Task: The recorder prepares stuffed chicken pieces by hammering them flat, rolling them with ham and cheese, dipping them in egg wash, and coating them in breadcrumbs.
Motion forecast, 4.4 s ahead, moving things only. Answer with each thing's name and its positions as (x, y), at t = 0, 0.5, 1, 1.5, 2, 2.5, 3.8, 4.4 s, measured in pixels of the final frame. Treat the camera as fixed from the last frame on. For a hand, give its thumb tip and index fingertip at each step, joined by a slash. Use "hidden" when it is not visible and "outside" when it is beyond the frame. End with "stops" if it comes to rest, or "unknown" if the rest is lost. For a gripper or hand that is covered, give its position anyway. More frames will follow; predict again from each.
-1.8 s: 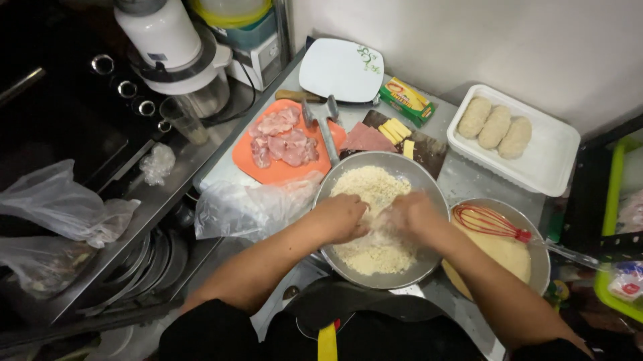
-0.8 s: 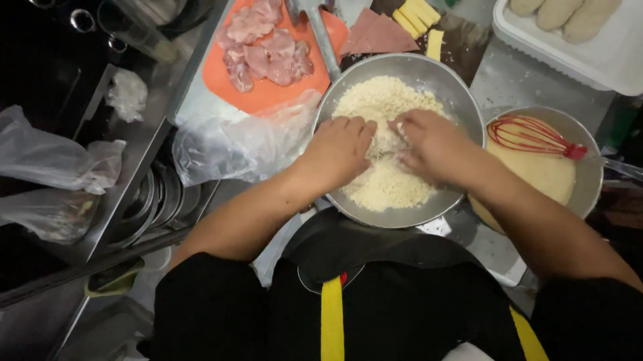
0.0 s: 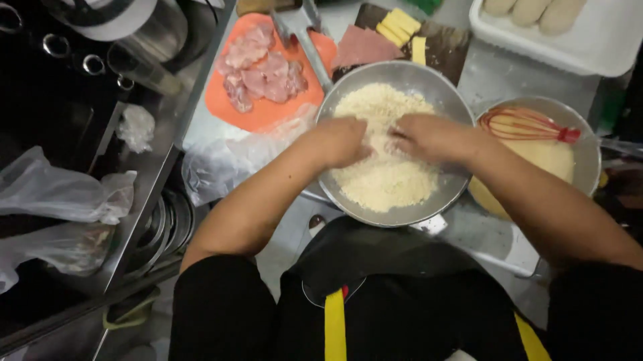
breaded chicken roll: (380, 152) (377, 153) (381, 167) (364, 152) (377, 126) (381, 128) (375, 128) (387, 136)
left hand: (370, 163)/(360, 146) (368, 156)/(364, 137) (368, 150)/(358, 133) (362, 145)/(365, 113) (342, 98)/(384, 99) (359, 120)/(385, 118) (344, 108)/(372, 102) (386, 130)/(379, 99)
right hand: (396, 153)/(390, 142) (382, 169)/(382, 140) (403, 143)/(397, 132) (374, 178)/(372, 149) (424, 103)/(406, 111) (385, 141)/(383, 110) (376, 141)/(379, 105) (416, 120)/(374, 119)

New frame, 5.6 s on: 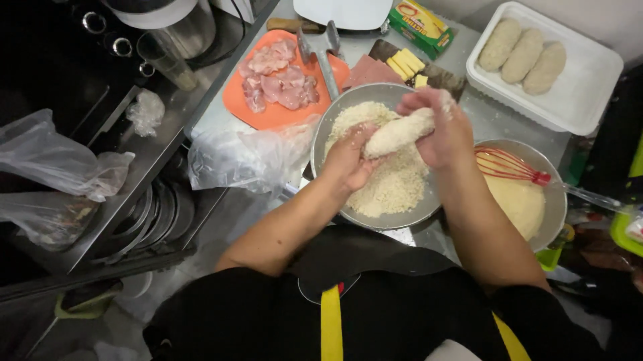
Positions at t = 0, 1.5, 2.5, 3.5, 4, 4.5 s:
breaded chicken roll: (399, 132) (366, 115) (355, 137) (504, 178) (487, 197) (416, 160)
left hand: (364, 125)/(372, 120) (384, 119)/(376, 92) (343, 109)/(367, 119) (372, 194)/(372, 174) (391, 148)/(399, 135) (360, 155)/(360, 148)
right hand: (436, 98)/(424, 94) (411, 116)/(384, 108) (385, 185)/(380, 168) (504, 206)/(502, 167) (492, 218)/(491, 188) (431, 177)/(425, 158)

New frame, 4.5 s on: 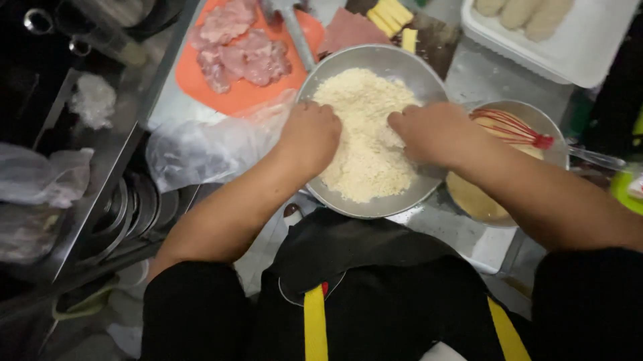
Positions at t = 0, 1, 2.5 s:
breaded chicken roll: (393, 135) (358, 118) (353, 131)
left hand: (332, 136)/(331, 128) (331, 90)/(344, 72) (339, 107)/(352, 102)
right hand: (409, 154)/(402, 132) (352, 145)/(343, 110) (349, 155)/(337, 107)

